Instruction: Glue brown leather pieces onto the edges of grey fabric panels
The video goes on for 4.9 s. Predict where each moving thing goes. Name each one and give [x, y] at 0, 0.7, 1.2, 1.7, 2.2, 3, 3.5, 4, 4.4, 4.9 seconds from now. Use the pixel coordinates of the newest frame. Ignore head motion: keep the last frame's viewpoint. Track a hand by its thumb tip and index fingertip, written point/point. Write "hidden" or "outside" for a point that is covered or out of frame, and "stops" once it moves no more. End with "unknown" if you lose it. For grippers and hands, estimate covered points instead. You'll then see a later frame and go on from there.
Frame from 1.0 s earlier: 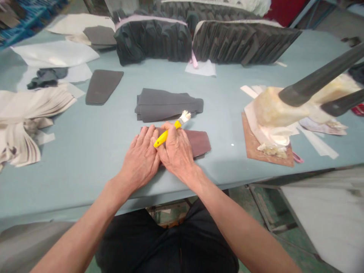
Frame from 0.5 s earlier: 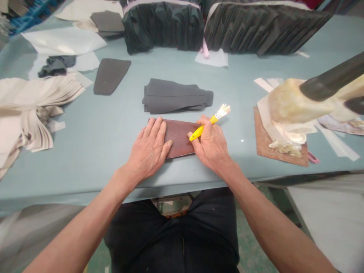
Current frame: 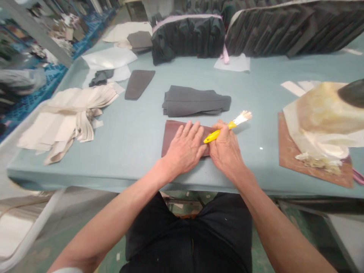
yellow-handled glue brush: [227, 127] [224, 129] [257, 142] [254, 137] [251, 132] [271, 140] [283, 143] [310, 143] [264, 143] [218, 151]
brown leather piece with grey backing: [191, 139] [191, 139] [191, 139] [191, 141] [193, 141] [209, 142] [215, 144] [185, 91] [142, 95] [142, 130]
grey tapered fabric panel: hidden hidden hidden hidden hidden hidden hidden [180, 109] [163, 137] [149, 157]
left hand: [203, 146]/[200, 128] [190, 143]/[180, 124] [187, 141]/[180, 124] [175, 132]/[170, 119] [168, 139]/[166, 127] [172, 153]/[170, 140] [210, 158]/[217, 139] [178, 116]/[185, 126] [138, 130]/[163, 128] [123, 161]/[150, 151]
right hand: [212, 139]/[212, 128] [212, 139]/[212, 130] [241, 141]/[245, 140] unknown

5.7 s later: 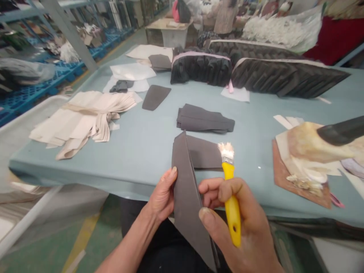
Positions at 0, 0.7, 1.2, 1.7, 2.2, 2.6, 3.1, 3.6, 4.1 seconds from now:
yellow-handled glue brush: [230, 190] [217, 186] [219, 181] [221, 170] [224, 161] [235, 147] [264, 140] [297, 150] [283, 159]
brown leather piece with grey backing: [197, 193] [199, 239] [202, 232] [195, 171] [201, 163] [205, 147] [227, 156] [254, 172] [236, 182]
grey tapered fabric panel: [187, 201] [185, 219] [185, 210] [186, 192] [195, 188] [195, 175] [185, 165] [163, 161] [161, 160]
left hand: [180, 170]/[180, 177] [188, 180]/[190, 185] [181, 176]/[189, 179] [169, 169]/[176, 167] [178, 179]/[186, 178] [180, 179]/[188, 181] [166, 170]/[167, 178] [153, 151]/[151, 156] [183, 171]/[193, 156]
right hand: [203, 204]/[218, 207] [196, 199]/[206, 198] [198, 197]/[208, 190] [199, 184]/[207, 177] [204, 173]/[208, 172] [213, 164]/[213, 167] [237, 153]/[249, 151] [274, 163]/[286, 164] [260, 173]/[279, 176]

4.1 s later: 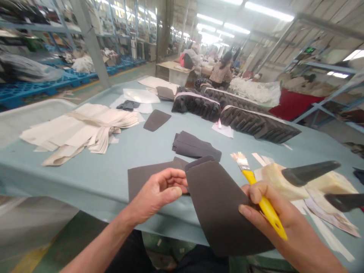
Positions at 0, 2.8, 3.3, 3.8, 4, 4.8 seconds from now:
yellow-handled glue brush: [256, 191] hidden hidden [248, 214] [250, 213] [250, 212]
brown leather piece with grey backing: [222, 209] [161, 118] stops
grey tapered fabric panel: [149, 176] [149, 176] [149, 176] [149, 176] [149, 176] [154, 185]
left hand: [183, 191]/[188, 180] [152, 110]/[150, 113] [149, 117]/[147, 120] [149, 128]/[146, 131] [156, 164]/[149, 157] [161, 173]/[152, 170]

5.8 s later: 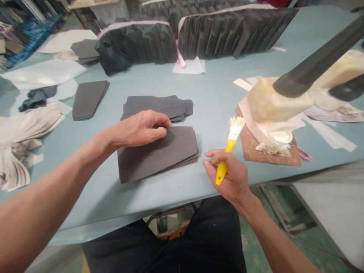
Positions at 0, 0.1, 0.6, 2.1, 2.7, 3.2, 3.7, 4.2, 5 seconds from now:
yellow-handled glue brush: [229, 149] [226, 145] [217, 145] [217, 145] [218, 146] [232, 145] [209, 140] [208, 144] [207, 148]
grey tapered fabric panel: [158, 154] [161, 154] [163, 155] [164, 153] [166, 156] [157, 162] [159, 159] [161, 157] [163, 156]
left hand: [164, 135]/[167, 137] [167, 135]/[169, 137] [170, 135]/[175, 131] [183, 170]/[185, 139] [186, 176]/[188, 143] [113, 152]/[115, 137] [137, 192]/[129, 159] [137, 189]/[133, 163] [136, 188]/[131, 165]
right hand: [206, 162]/[212, 164] [205, 158]/[211, 160] [206, 159]/[203, 159] [208, 160]/[203, 158] [207, 158]/[204, 160] [210, 155]/[217, 157] [189, 148]/[200, 143] [186, 157]/[195, 148] [184, 162]/[193, 152]

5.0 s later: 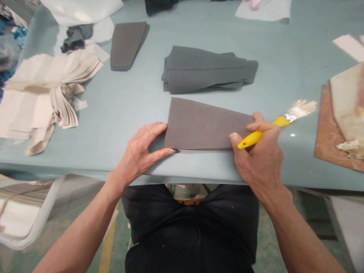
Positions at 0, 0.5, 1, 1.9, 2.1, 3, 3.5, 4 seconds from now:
yellow-handled glue brush: [276, 126] [315, 140] [248, 141] [199, 147] [201, 148] [256, 150] [325, 144] [322, 136]
left hand: [172, 152]/[169, 128] [171, 152]/[168, 121] [162, 127]/[178, 126] [161, 129]/[180, 129] [160, 129]/[179, 129] [160, 125]/[179, 128] stops
right hand: [232, 137]/[246, 128] [261, 141]/[280, 143] [292, 125]/[239, 126] [191, 146]/[192, 143] [193, 148]/[193, 147] [229, 151]/[225, 151] [295, 143]/[290, 145] [296, 130]/[287, 136]

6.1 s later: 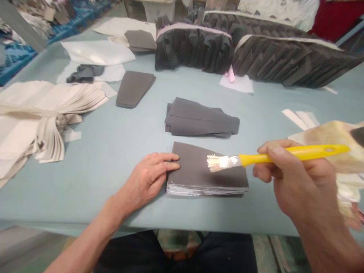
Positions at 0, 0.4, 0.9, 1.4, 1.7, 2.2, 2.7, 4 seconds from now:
yellow-handled glue brush: [277, 156] [213, 132] [222, 138] [267, 154] [269, 146] [247, 152] [289, 168] [216, 145]
right hand: [269, 145]/[261, 159] [201, 127]/[200, 134] [208, 137]/[209, 144] [251, 153]/[248, 155] [245, 144]/[239, 147] [230, 150]/[227, 156] [269, 168]/[263, 169] [202, 145]/[200, 150]

